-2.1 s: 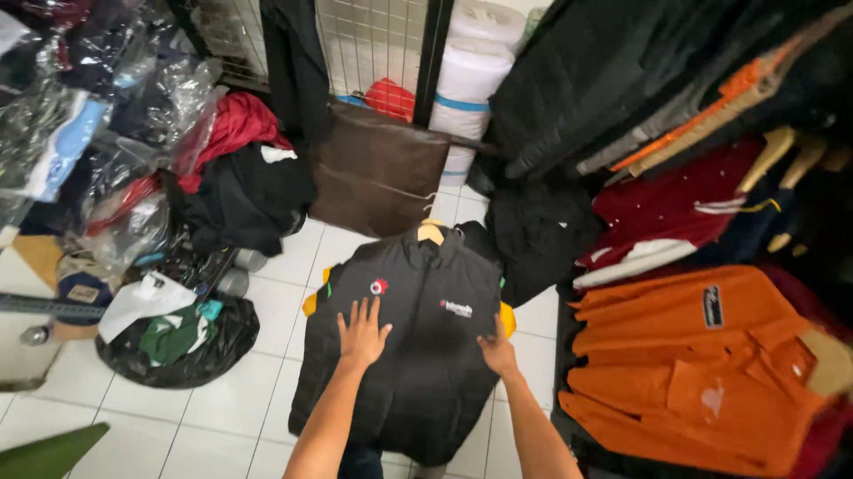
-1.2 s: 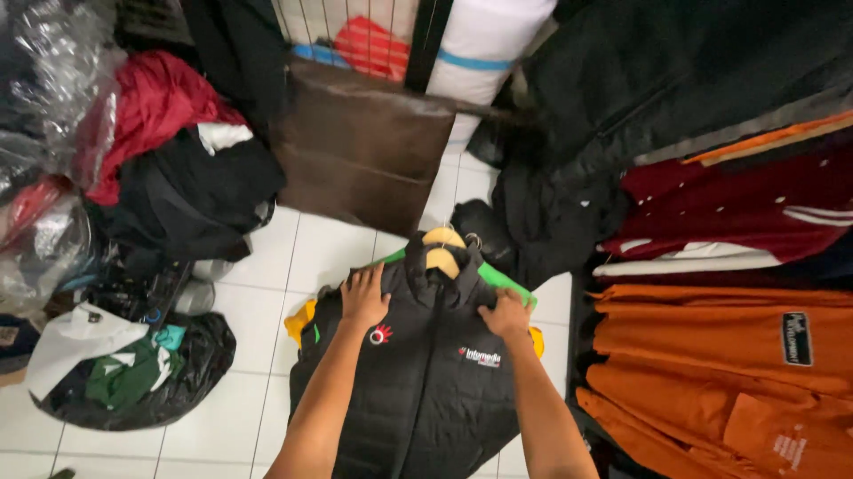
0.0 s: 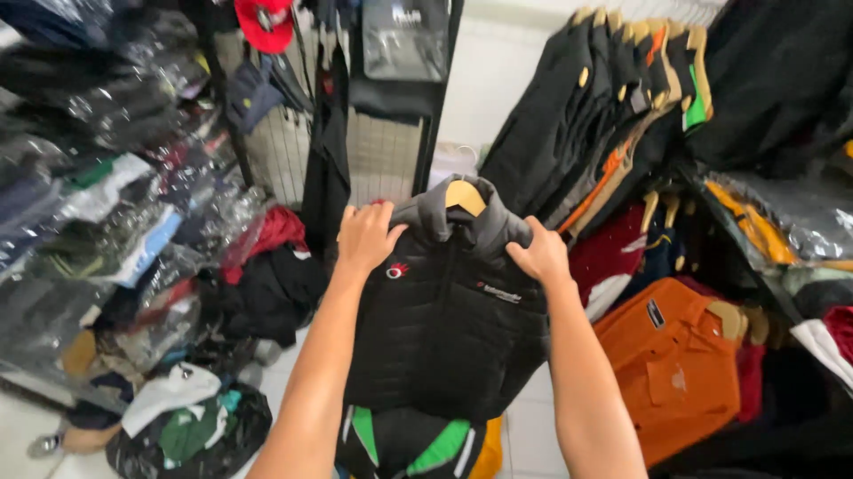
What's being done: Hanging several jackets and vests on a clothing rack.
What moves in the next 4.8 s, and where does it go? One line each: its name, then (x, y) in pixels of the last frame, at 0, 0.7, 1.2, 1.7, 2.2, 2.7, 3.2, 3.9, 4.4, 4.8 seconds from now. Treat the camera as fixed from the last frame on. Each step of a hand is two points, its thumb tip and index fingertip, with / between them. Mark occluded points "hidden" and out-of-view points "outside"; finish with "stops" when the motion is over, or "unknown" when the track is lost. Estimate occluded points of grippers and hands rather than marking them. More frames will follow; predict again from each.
black quilted vest on a wooden hanger: (446, 309) (429, 183) (450, 137) (493, 81) (514, 87) (570, 85) stops
black and green vest on a wooden hanger: (411, 446) (411, 446) (411, 446) (411, 446) (411, 446) (411, 446) (411, 446) (443, 308) (422, 234) (370, 129)
left hand: (407, 228)/(390, 212) (402, 130)/(390, 92) (475, 110)/(480, 74) (485, 94)/(489, 63) (475, 119)/(479, 95) (453, 226)/(455, 210) (415, 325)/(409, 314) (414, 335)/(409, 318) (434, 265)/(435, 252) (440, 166)/(431, 159)
right hand: (510, 246)/(528, 219) (494, 147)/(514, 133) (527, 116)/(548, 106) (566, 67)/(588, 55) (578, 66)/(599, 54) (556, 149)/(573, 123) (483, 348)/(496, 335) (488, 324)/(497, 320) (506, 301)/(517, 300) (512, 208)/(527, 200)

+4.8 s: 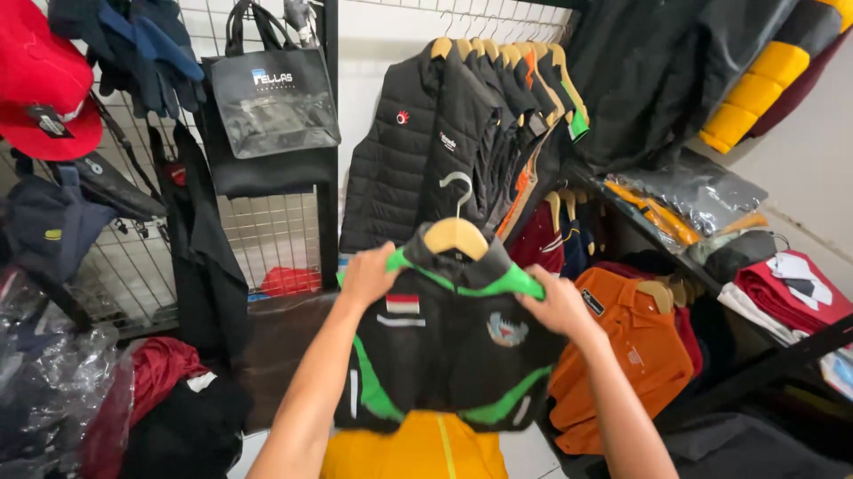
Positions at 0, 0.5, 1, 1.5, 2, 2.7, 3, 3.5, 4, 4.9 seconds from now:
black and green vest on a wooden hanger: (446, 339) (421, 240) (422, 169) (426, 170) (435, 179) (427, 229) stops
yellow hooded jacket on a wooden hanger: (420, 452) (420, 452) (420, 452) (420, 452) (420, 452) (420, 452) (420, 452) (420, 452) (485, 365) outside
left hand: (406, 262)/(391, 256) (384, 159)/(373, 133) (396, 148)/(385, 122) (407, 144)/(392, 127) (426, 156)/(418, 146) (390, 322)/(376, 310) (419, 390)/(402, 372) (428, 415)/(415, 400) (439, 444)/(425, 425) outside/(554, 459)
right hand: (517, 294)/(523, 279) (466, 180)/(479, 178) (450, 105)/(466, 103) (436, 95)/(450, 90) (442, 107)/(455, 108) (487, 206)/(507, 186) (495, 364)/(507, 344) (492, 434)/(498, 414) (498, 445)/(504, 423) outside

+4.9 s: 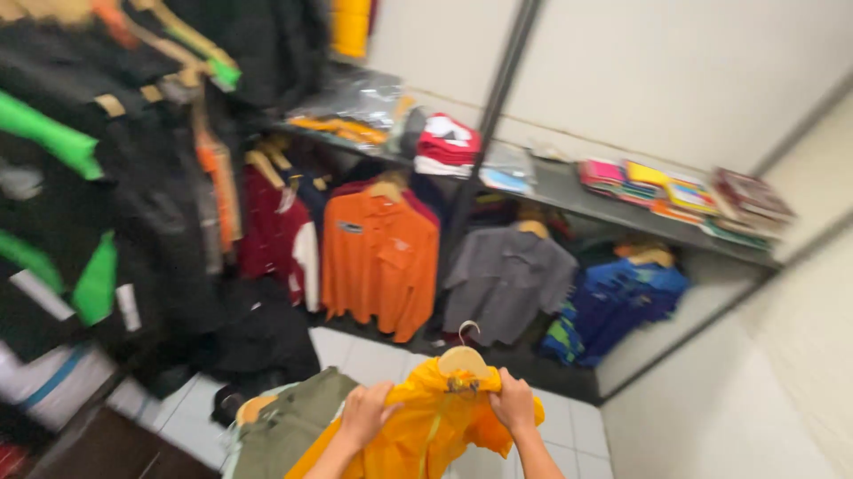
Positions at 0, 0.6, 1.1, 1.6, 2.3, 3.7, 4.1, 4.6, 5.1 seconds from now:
yellow hooded jacket on a wooden hanger: (426, 426) (658, 346) (769, 295) (738, 245) (786, 207) (819, 137) (820, 127) (797, 110) (727, 77)
left hand: (399, 405)/(391, 384) (565, 309)/(561, 296) (653, 271)/(651, 260) (649, 230)/(649, 217) (707, 171)/(703, 160) (770, 82)/(761, 73) (766, 71)/(763, 63) (743, 53)/(741, 44) (682, 20)/(679, 14)
right hand: (489, 387)/(497, 379) (664, 322)/(679, 306) (780, 303)/(790, 294) (760, 254)/(773, 247) (806, 187)/(821, 180) (846, 99)/outside (850, 86)/outside (832, 62)/(844, 54) (759, 30)/(771, 22)

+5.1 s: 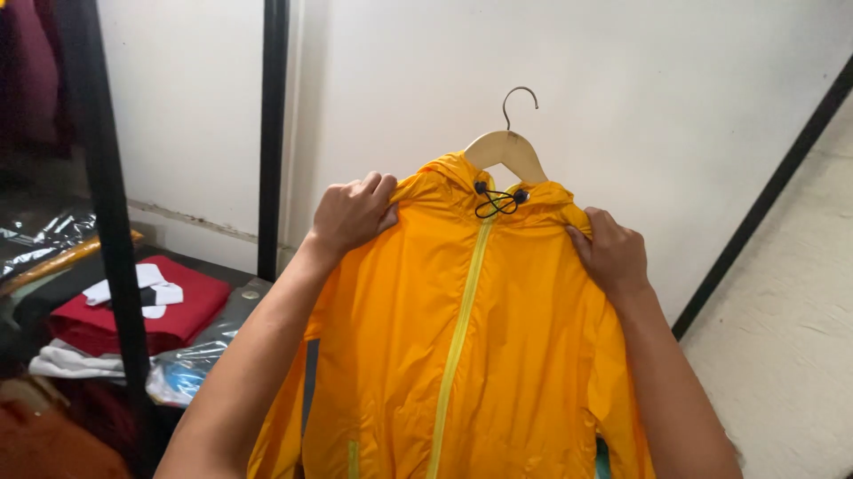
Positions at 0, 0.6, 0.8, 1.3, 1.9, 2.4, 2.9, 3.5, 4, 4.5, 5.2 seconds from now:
yellow hooded jacket on a wooden hanger: (460, 333) (423, 275) (426, 269) (440, 246) (467, 229) (512, 191) (531, 142) (538, 92) (537, 110) (518, 112) (518, 112)
left hand: (399, 200)/(385, 189) (373, 160)/(354, 149) (377, 155)/(356, 146) (397, 136)/(376, 125) (429, 108)/(413, 94) (490, 26)/(472, 4) (484, 6)/outside outside outside outside (306, 82)/(305, 21)
right hand: (568, 227)/(586, 216) (520, 180)/(538, 169) (523, 174)/(540, 164) (539, 159)/(557, 149) (601, 141)/(611, 127) (695, 58)/(712, 35) (724, 17)/outside outside outside outside (417, 70)/(431, 17)

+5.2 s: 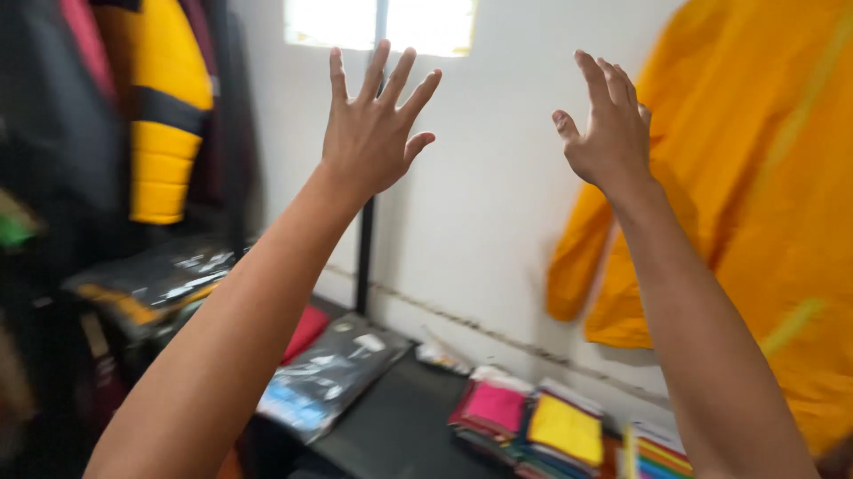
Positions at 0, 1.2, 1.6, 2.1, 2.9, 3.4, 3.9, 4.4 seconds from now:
olive green jacket on a wooden hanger: hidden outside outside outside outside outside outside (625, 476)
right hand: (558, 117)/(582, 55) outside outside outside outside outside outside outside

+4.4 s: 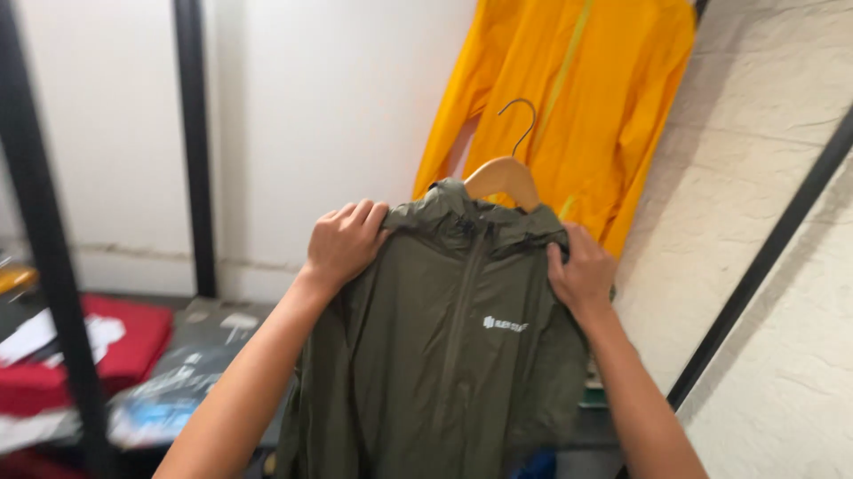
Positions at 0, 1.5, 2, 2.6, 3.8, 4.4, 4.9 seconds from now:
olive green jacket on a wooden hanger: (450, 353) (640, 95) (639, 79) (628, 93) hidden hidden hidden
left hand: (389, 232)/(383, 211) outside outside (570, 35)/outside outside unknown
right hand: (553, 243)/(563, 223) outside outside (667, 1)/outside (147, 232)/(122, 163) outside outside

